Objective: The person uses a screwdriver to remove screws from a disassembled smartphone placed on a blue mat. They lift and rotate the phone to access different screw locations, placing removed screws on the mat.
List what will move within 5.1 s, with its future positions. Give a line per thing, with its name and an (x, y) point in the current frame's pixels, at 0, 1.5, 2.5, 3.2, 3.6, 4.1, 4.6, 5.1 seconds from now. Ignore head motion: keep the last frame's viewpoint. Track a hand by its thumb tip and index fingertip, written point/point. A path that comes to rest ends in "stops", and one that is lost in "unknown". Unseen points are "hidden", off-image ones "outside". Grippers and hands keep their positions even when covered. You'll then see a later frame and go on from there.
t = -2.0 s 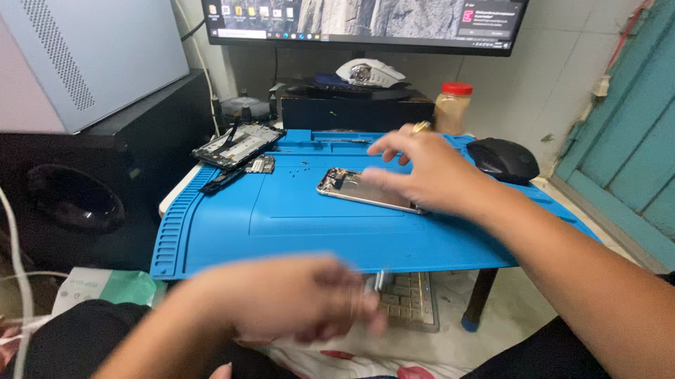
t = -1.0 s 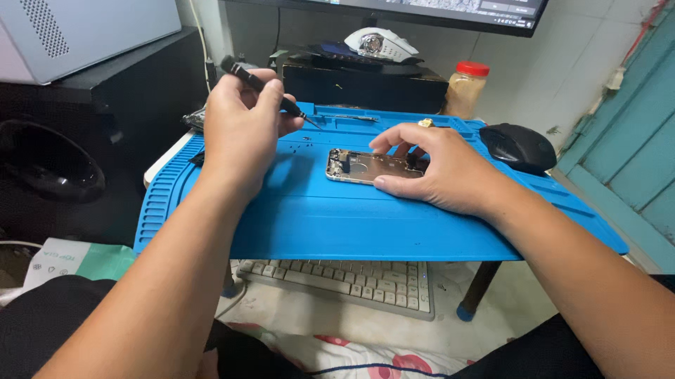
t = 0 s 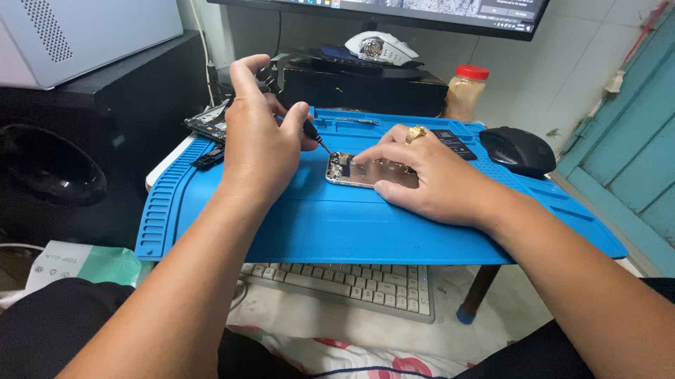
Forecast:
black precision screwdriver: (292, 114) (297, 114) (254, 105) (272, 116) (275, 115) (319, 119) (324, 123) (324, 124)
left hand: (303, 105)/(272, 64) (310, 109)/(287, 88) (242, 98)/(225, 80) (266, 107)/(266, 94) (270, 110)/(272, 97) (310, 116)/(313, 95) (319, 118)/(322, 99) (319, 118)/(322, 99)
right hand: (377, 181)/(353, 164) (365, 155)/(368, 164) (364, 158)/(366, 167) (382, 145)/(375, 151) (382, 148)/(374, 149) (376, 160)/(373, 144) (376, 161)/(375, 151) (376, 160)/(377, 154)

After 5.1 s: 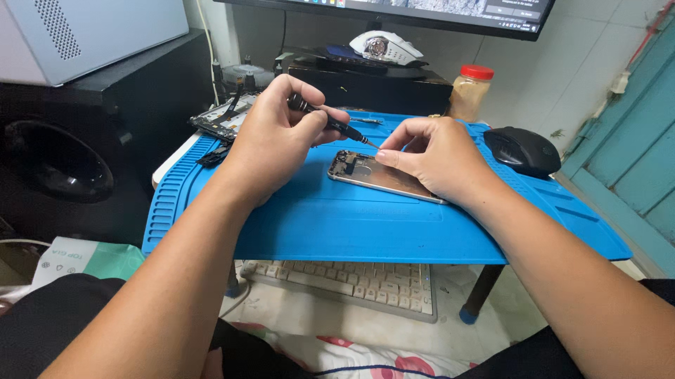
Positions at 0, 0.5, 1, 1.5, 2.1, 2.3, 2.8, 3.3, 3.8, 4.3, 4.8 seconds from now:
opened smartphone chassis: (386, 177) (386, 177) (386, 177) (386, 177) (386, 179) (388, 180) (400, 188) stops
black precision screwdriver: (330, 122) (330, 121) (330, 123) (338, 143) (337, 141) (339, 139) (332, 145) (331, 159) stops
left hand: (325, 116)/(328, 98) (326, 115)/(327, 98) (326, 109)/(325, 105) (346, 138)/(341, 131) (351, 143)/(350, 133) (351, 142)/(349, 132) (330, 145)/(330, 145) (338, 150)/(339, 153) (345, 154)/(343, 155) stops
right hand: (381, 159)/(382, 153) (381, 158)/(381, 154) (383, 156)/(384, 152) (383, 154)/(384, 152) (379, 164)/(375, 143) (391, 166)/(384, 152) (402, 170)/(401, 176) (391, 160)/(390, 163) stops

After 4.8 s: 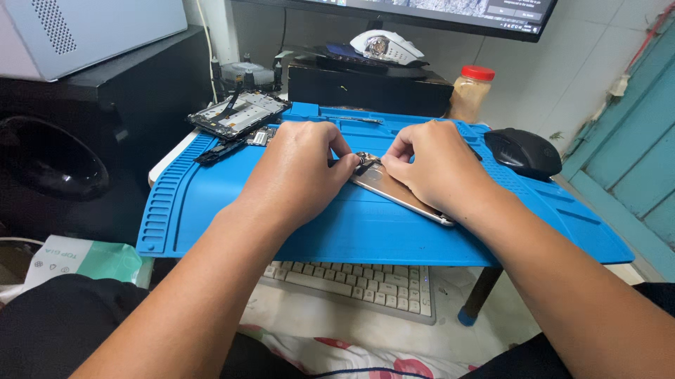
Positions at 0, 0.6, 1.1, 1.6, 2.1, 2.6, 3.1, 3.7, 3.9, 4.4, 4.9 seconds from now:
black precision screwdriver: (333, 162) (336, 162) (345, 161) (360, 158) (358, 157) (356, 157) (355, 158) (354, 159) (342, 153) (312, 139) (283, 125)
left hand: (346, 154)/(344, 154) (347, 155)/(343, 153) (347, 156)/(345, 154) (351, 159)/(353, 159) (350, 152)/(353, 155) (356, 160)/(357, 144) (354, 155)/(354, 138) (357, 164)/(357, 136) (356, 155)/(353, 137) (359, 158)/(361, 139) (272, 124)/(281, 106)

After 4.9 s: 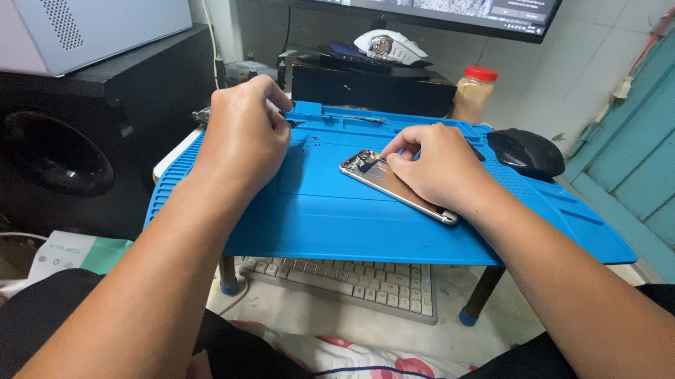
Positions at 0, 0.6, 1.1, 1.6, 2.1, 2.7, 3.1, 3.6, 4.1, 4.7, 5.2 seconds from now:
black precision screwdriver: (287, 123) (295, 125) (349, 125) (349, 133) (348, 134) (345, 129) stops
left hand: (276, 121)/(285, 103) (284, 122)/(291, 102) (351, 120)/(348, 112) (353, 127)/(349, 119) (352, 127)/(348, 121) (347, 119)/(343, 116) (343, 118)/(339, 116) (337, 120)/(334, 114) (332, 130)/(336, 112) (332, 129)/(334, 113) (331, 122)/(329, 108)
right hand: (396, 155)/(388, 153) (398, 158)/(385, 149) (387, 142)/(387, 138) (390, 135)/(389, 134) (390, 135)/(391, 140) (392, 131)/(394, 139) (387, 134)/(391, 140) (385, 137)/(389, 138) (384, 139)/(391, 133) (385, 138)/(389, 132) (389, 134)/(391, 128)

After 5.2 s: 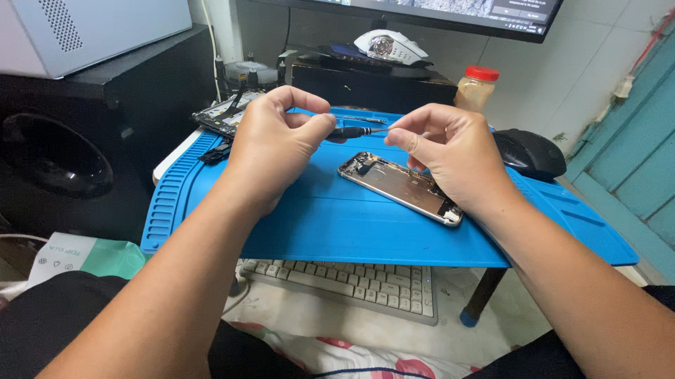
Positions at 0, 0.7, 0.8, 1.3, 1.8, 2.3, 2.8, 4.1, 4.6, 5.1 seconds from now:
left hand: (331, 125)/(329, 110) (329, 128)/(329, 112) (331, 126)/(329, 112) (332, 129)/(331, 113) (333, 128)/(331, 112) (357, 128)/(344, 119) (355, 125)/(340, 116) (354, 122)/(340, 111) (357, 121)/(341, 112) (359, 131)/(341, 114)

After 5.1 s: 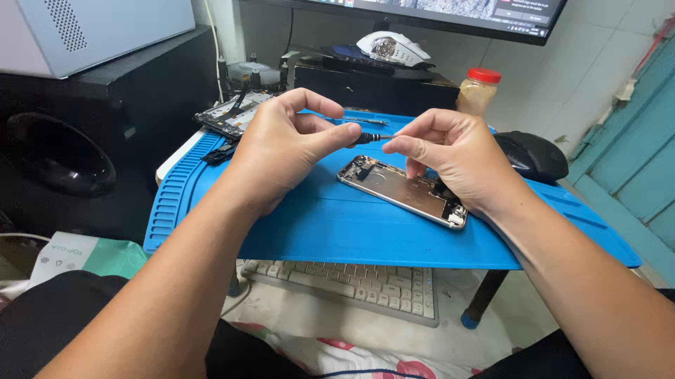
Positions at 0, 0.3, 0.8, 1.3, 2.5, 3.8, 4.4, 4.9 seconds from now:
black precision screwdriver: (353, 139) (354, 139) (345, 130) (350, 157) (354, 161) (372, 155) (374, 154) hidden
left hand: (362, 132)/(344, 115) (366, 131)/(345, 115) (348, 121)/(343, 123) (360, 158)/(359, 150) (366, 163)/(366, 156) (376, 154)/(376, 143) (378, 152)/(378, 139) (378, 155)/(382, 134)
right hand: (389, 143)/(392, 138) (385, 151)/(388, 134) (408, 164)/(398, 154) (411, 163)/(406, 163) stops

